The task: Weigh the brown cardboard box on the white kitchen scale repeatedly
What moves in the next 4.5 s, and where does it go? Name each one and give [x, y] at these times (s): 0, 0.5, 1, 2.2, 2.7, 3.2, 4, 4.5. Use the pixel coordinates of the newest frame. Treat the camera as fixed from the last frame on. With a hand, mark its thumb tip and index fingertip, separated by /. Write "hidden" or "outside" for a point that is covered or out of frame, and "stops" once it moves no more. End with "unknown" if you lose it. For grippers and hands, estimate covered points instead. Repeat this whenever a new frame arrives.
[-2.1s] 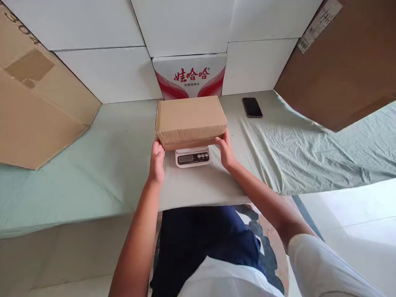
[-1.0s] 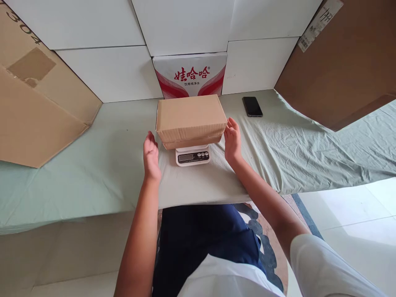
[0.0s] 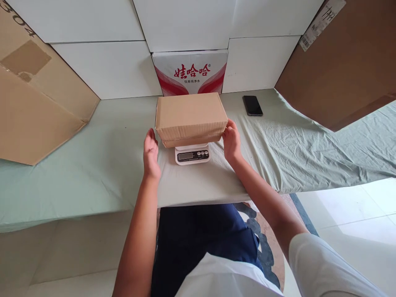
small brown cardboard box: [191, 120] [191, 119] [191, 113] [189, 101] [188, 100] [188, 101] [185, 98] [188, 115]
left hand: [155, 146]/[152, 129] [159, 148]/[156, 128] [164, 140]/[162, 122] [163, 111]/[162, 105] [168, 112]/[172, 112] [152, 111]/[148, 107] unknown
right hand: [227, 126]/[222, 119] [221, 133]/[219, 123] [215, 125]/[215, 113] [211, 104]/[213, 99] [207, 104]/[207, 102] unknown

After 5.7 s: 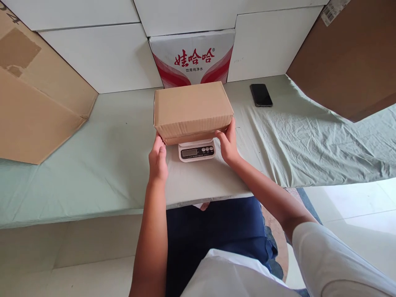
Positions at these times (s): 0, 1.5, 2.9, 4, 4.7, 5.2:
small brown cardboard box: [192, 112] [192, 112] [189, 78] [189, 93] stops
left hand: [162, 144]/[162, 127] [161, 144]/[159, 126] [156, 94]/[164, 89] [130, 105]/[142, 99] [155, 102]/[160, 99] [165, 104]/[167, 98]
right hand: [216, 130]/[222, 112] [226, 123]/[229, 109] [214, 87]/[213, 80] [216, 94]/[220, 90] [215, 93]/[213, 88] [205, 97]/[208, 88]

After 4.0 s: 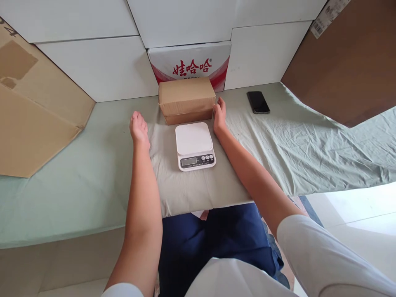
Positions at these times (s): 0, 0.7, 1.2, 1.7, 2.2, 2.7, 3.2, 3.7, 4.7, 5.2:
small brown cardboard box: [187, 101] [187, 101] [186, 100] [189, 104] [193, 121] stops
left hand: [128, 114]/[139, 108] [153, 111]/[158, 107] [163, 113]/[165, 107] [157, 139]/[155, 118] [163, 157]/[158, 135] [165, 158]/[158, 136] [166, 158]/[160, 134] [162, 158]/[154, 135] [161, 158]/[158, 137] [159, 158]/[156, 137]
right hand: [214, 102]/[217, 97] [213, 101]/[211, 96] [203, 105]/[206, 96] [214, 127]/[218, 104] [218, 142]/[219, 121] [218, 143]/[220, 120] [219, 140]/[219, 118] [228, 134]/[230, 114] [225, 136]/[221, 120] [226, 135]/[221, 119]

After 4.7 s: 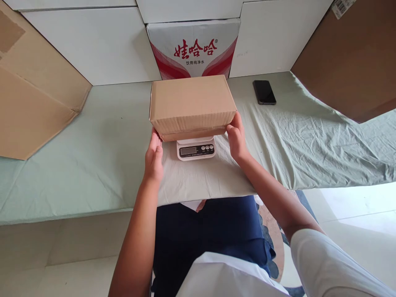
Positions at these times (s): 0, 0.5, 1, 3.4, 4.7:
small brown cardboard box: [192, 107] [192, 108] [193, 108] [190, 88] [190, 87]
left hand: [159, 145]/[157, 124] [157, 145]/[154, 124] [156, 145]/[153, 124] [167, 104]/[167, 96] [168, 104]/[169, 96]
right hand: [227, 125]/[223, 109] [228, 124]/[224, 107] [227, 125]/[222, 111] [211, 95]/[213, 88] [211, 95]/[212, 90]

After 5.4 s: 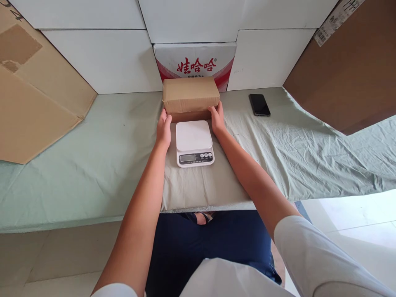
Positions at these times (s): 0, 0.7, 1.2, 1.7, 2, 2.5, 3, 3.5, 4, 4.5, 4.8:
small brown cardboard box: [191, 99] [191, 98] [191, 98] [191, 99] [191, 96] [194, 112] [193, 117] stops
left hand: [170, 113]/[171, 105] [170, 113]/[170, 106] [169, 113]/[170, 106] [171, 113]/[171, 105] [168, 111]/[164, 101] [166, 156]/[160, 132] [161, 155]/[156, 134] [158, 154]/[155, 135] [158, 155]/[155, 135] stops
right hand: [209, 104]/[211, 101] [209, 104]/[211, 100] [207, 104]/[211, 98] [207, 103]/[211, 96] [207, 105]/[213, 94] [220, 141]/[225, 116] [219, 140]/[223, 117] [219, 138]/[223, 117] [219, 137]/[222, 116] [219, 138]/[223, 115] [223, 135]/[231, 113]

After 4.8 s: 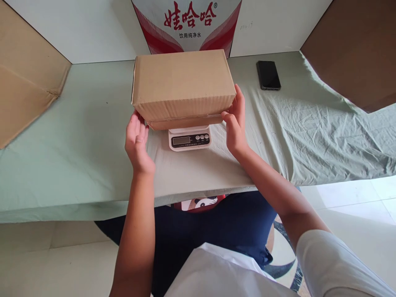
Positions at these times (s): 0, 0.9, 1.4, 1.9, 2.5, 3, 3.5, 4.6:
left hand: [141, 135]/[137, 112] [141, 135]/[139, 110] [141, 134]/[139, 111] [142, 132]/[142, 110] [139, 130]/[139, 107] [140, 129]/[141, 106] [138, 129]/[138, 107] [146, 135]/[146, 110]
right hand: [222, 112]/[232, 83] [222, 111]/[232, 82] [227, 109]/[234, 84] [227, 111]/[234, 84] [227, 110]/[234, 84] [225, 109]/[232, 83] [224, 110]/[229, 83] [222, 111]/[221, 90]

